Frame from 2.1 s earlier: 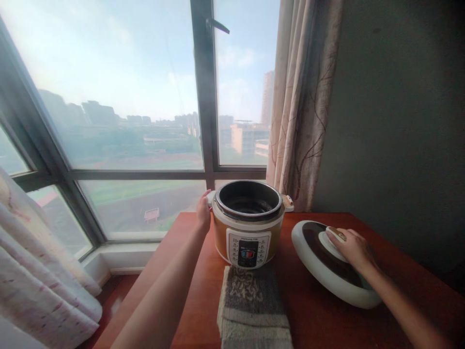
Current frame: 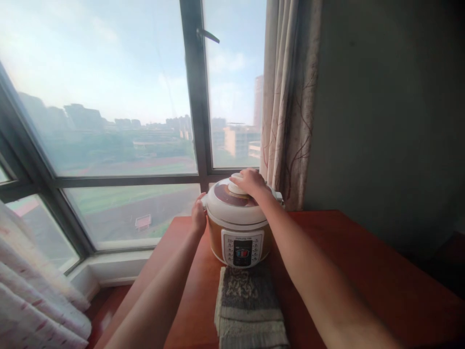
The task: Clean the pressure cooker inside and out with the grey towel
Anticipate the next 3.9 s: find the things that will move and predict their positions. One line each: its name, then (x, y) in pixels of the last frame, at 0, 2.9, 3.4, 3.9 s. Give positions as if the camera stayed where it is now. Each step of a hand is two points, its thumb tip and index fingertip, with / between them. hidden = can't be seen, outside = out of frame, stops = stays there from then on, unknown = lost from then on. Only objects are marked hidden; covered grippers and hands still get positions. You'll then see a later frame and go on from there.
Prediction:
white and brown pressure cooker lid: (240, 198) (309, 205) (319, 208) (319, 208)
gold and white pressure cooker body: (242, 236) (304, 243) (305, 248) (305, 248)
left hand: (200, 199)/(206, 195) (264, 203)/(261, 197) (270, 215)/(272, 211) (235, 258)/(240, 258)

